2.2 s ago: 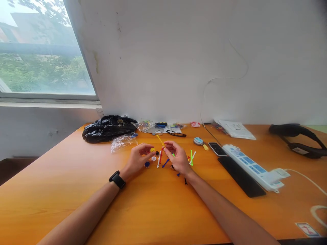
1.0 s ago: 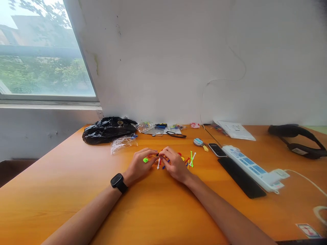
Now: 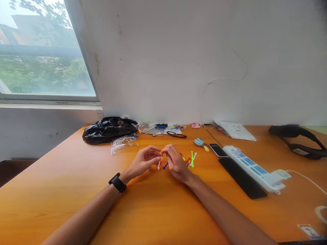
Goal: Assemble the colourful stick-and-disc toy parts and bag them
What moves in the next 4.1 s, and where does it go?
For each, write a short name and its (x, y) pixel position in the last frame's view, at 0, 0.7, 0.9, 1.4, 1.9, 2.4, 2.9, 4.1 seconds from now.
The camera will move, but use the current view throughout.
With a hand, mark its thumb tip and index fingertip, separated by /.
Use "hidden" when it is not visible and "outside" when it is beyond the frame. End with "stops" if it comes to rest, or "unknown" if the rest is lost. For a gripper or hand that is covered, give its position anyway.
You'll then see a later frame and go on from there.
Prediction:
yellow toy stick: (162, 157) (155, 145) (146, 139) (133, 136) (135, 136) (138, 137) stops
yellow toy disc: hidden (154, 149) (147, 142) (132, 134) (136, 138) stops
white toy stick: (159, 165) (159, 165) (159, 165) (159, 165) (159, 165) (159, 167) (157, 156) (154, 158)
left hand: (163, 158)/(163, 155) (154, 149)/(153, 147) (146, 142)/(146, 140) (130, 136)/(130, 135) (134, 138)/(135, 137) stops
right hand: (167, 154)/(161, 156) (170, 148)/(173, 161) (165, 153)/(164, 156) (165, 159)/(163, 161) (167, 154)/(165, 156) (162, 162)/(161, 164) (163, 156)/(162, 157) (158, 159)/(155, 161)

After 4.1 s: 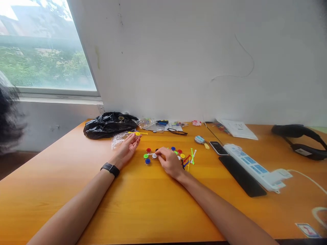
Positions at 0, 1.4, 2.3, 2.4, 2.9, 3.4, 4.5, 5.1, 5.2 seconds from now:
yellow toy stick: (139, 133) (138, 133) (138, 134) (139, 134) (147, 141) stops
yellow toy disc: (137, 133) (138, 134) (138, 134) (139, 135) (147, 142) (149, 143) stops
white toy stick: (153, 154) (154, 156) (153, 155) (154, 155) (156, 152) (160, 146) (153, 138) (140, 133) (140, 136)
white toy disc: (154, 156) (156, 158) (156, 158) (157, 159) (160, 155) (163, 148) (153, 142) (139, 137) (140, 138)
left hand: (135, 135)/(135, 133) (135, 135)/(136, 134) (136, 135)/(136, 134) (136, 135)/(137, 135) (147, 145)/(145, 142) (143, 143)/(147, 137) (153, 143)/(153, 141) (140, 135)/(138, 135) (141, 137)/(138, 136)
right hand: (158, 155)/(155, 157) (159, 158)/(161, 162) (158, 159)/(160, 163) (158, 159)/(159, 162) (159, 156)/(156, 153) (163, 150)/(162, 145) (178, 139)/(177, 160) (149, 176)/(143, 161) (148, 177)/(142, 161)

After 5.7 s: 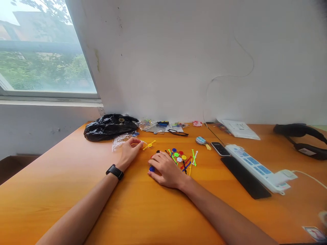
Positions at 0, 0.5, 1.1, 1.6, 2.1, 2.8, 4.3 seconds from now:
white toy stick: (145, 146) (150, 155) hidden hidden (138, 147) stops
white toy disc: (145, 146) (149, 152) hidden hidden hidden hidden hidden
red toy stick: hidden hidden hidden (165, 150) (161, 154) (162, 153) (149, 144)
red toy disc: (149, 152) (149, 152) (149, 152) (155, 147) (158, 154) (160, 154) (149, 145)
left hand: (144, 142)/(141, 143) (149, 152)/(152, 152) (158, 159)/(159, 156) (158, 152)/(157, 149) (161, 154)/(160, 151) (161, 153)/(161, 155) (151, 147)/(146, 142)
right hand: (149, 174)/(148, 167) (169, 152)/(166, 153) (170, 157)/(172, 161) (165, 148)/(166, 150) (161, 153)/(161, 153) (164, 153)/(161, 154) (163, 158)/(159, 156)

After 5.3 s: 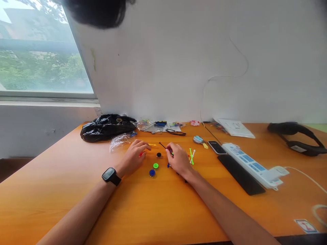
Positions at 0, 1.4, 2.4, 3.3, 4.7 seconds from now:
black toy stick: (163, 146) (158, 151) (159, 154) (162, 155) (159, 150)
left hand: (144, 153)/(151, 151) (153, 153)/(156, 152) (154, 156)/(161, 155) (155, 153)/(160, 149) (157, 157)/(159, 156)
right hand: (168, 150)/(167, 151) (163, 153)/(160, 155) (164, 155)/(161, 158) (163, 148)/(161, 147) (166, 152)/(163, 152)

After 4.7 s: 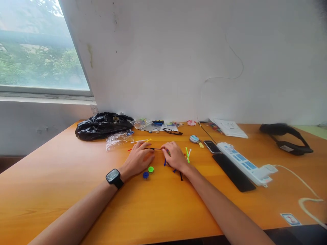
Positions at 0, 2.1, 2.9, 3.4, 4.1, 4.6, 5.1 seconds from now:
large black smartphone: (240, 179) hidden (218, 155) (218, 156) (226, 162) (233, 169) (234, 171)
left hand: (155, 156)/(156, 155) (155, 154)/(149, 164) stops

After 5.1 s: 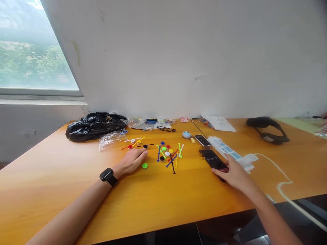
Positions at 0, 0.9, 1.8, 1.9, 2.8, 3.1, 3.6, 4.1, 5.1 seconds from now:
blue toy stick: (158, 154) (159, 154) (154, 157) (154, 157) (146, 146) (149, 148) (147, 151) (147, 153) (136, 138)
blue toy disc: hidden (144, 150) (146, 148) (147, 149) (147, 148) (148, 149) (146, 151) (149, 148) (136, 139)
left hand: (148, 151)/(143, 159) (146, 150)/(148, 153) (149, 151)/(150, 148) (151, 153)/(151, 150) (153, 155)/(152, 148) (152, 152)/(152, 148) (149, 152)/(149, 153) (149, 150)/(149, 147) (137, 137)/(135, 137)

